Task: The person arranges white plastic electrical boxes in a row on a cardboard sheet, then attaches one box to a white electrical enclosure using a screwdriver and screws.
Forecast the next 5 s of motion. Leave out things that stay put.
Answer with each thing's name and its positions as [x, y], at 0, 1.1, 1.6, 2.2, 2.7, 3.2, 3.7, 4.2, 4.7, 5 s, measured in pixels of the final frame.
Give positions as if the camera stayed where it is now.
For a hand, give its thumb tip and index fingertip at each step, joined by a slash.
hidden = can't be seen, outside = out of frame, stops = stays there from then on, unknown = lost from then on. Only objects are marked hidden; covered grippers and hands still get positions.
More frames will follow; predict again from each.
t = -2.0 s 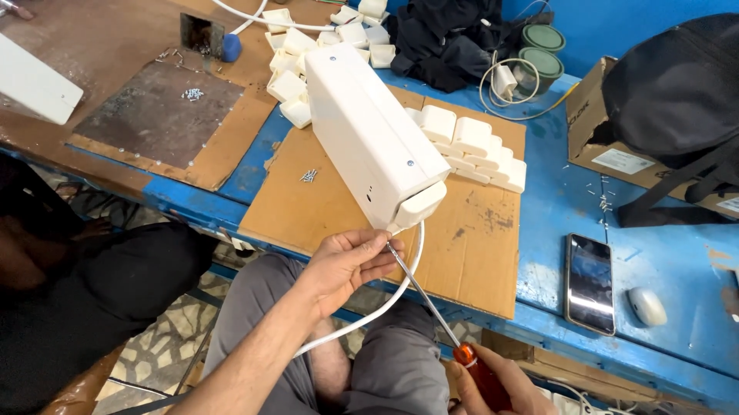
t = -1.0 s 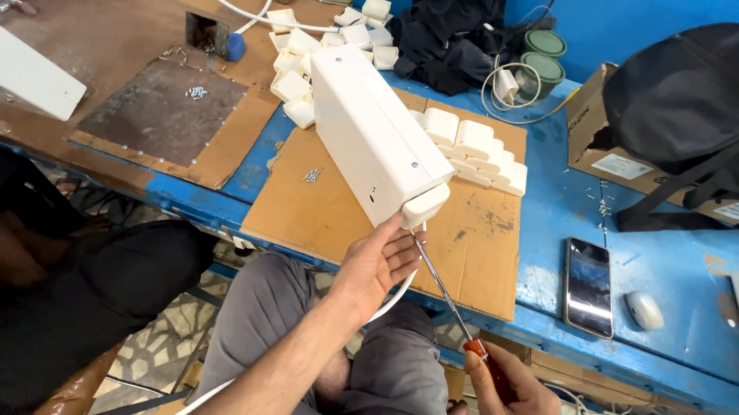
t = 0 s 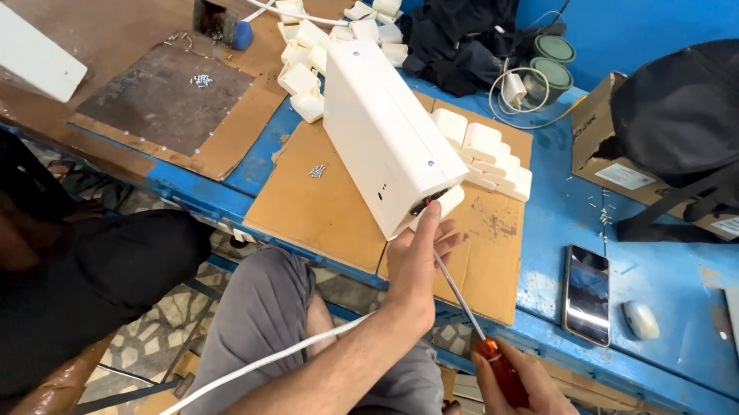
red-handled screwdriver: [480, 333] [482, 329] [480, 328] [487, 335] [491, 338] [490, 338] [497, 339] [479, 331] stops
left hand: [433, 210]/[445, 216] [430, 214]/[441, 217] [428, 214]/[438, 226] [426, 221]/[440, 228] [420, 237]/[434, 235] [413, 242]/[424, 237] [331, 176]/[330, 177] [389, 248]/[397, 255] [416, 223]/[429, 225] [433, 216]/[440, 219]
right hand: [481, 358]/[503, 340] [482, 353]/[505, 332] [480, 350]/[498, 331] [487, 356]/[507, 336] [491, 364]/[508, 343] [491, 365]/[509, 344] [497, 367]/[513, 344] [478, 357]/[498, 337] [472, 351]/[491, 335] [478, 347]/[496, 329]

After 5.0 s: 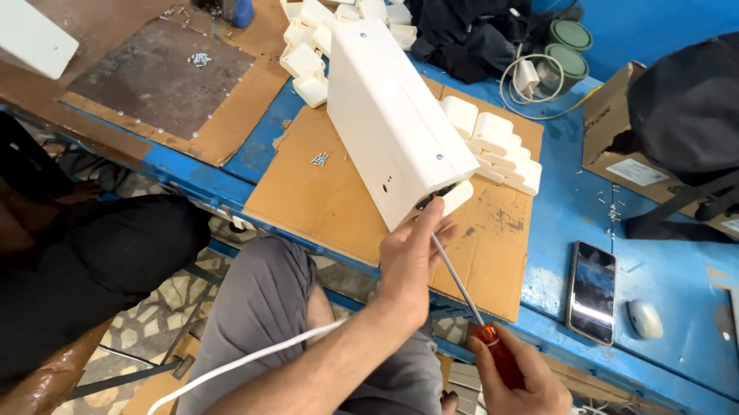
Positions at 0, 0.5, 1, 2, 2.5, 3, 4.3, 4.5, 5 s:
white electrical enclosure with cord: [396, 120] [385, 121] [382, 120] [425, 131] [405, 130] [403, 130] [397, 131] stops
small white plastic box: [455, 197] [450, 200] [447, 199] [435, 204] stops
left hand: [435, 208]/[442, 211] [431, 205]/[433, 208] [427, 202]/[432, 202] [453, 65]/[438, 80] [486, 117]/[453, 121] [483, 117]/[449, 123] [478, 116]/[445, 120] stops
right hand: [477, 341]/[497, 324] [484, 333]/[500, 316] [484, 336]/[500, 322] [488, 337]/[498, 331] [491, 334]/[497, 331] [491, 343]/[513, 319] [482, 345]/[495, 332] [481, 338]/[482, 331] [487, 337]/[493, 334]

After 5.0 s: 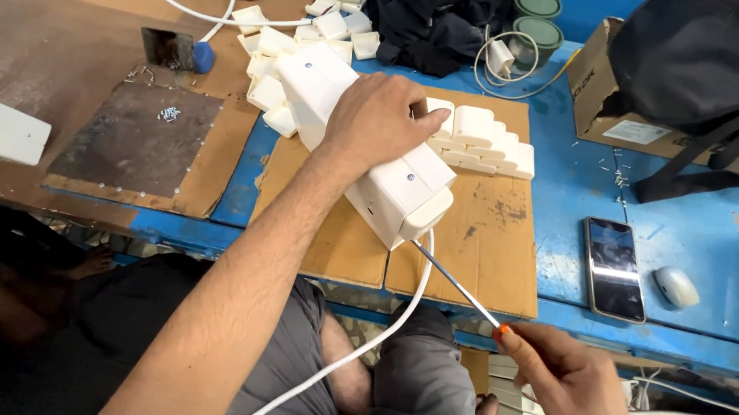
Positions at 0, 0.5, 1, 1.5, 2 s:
red-handled screwdriver: [491, 319] [482, 322] [481, 321] [478, 325] [523, 275]
right hand: [508, 341]/[515, 335] [505, 331]/[500, 330] [494, 347]/[503, 334] [495, 335]/[487, 336] [528, 292]/[539, 285]

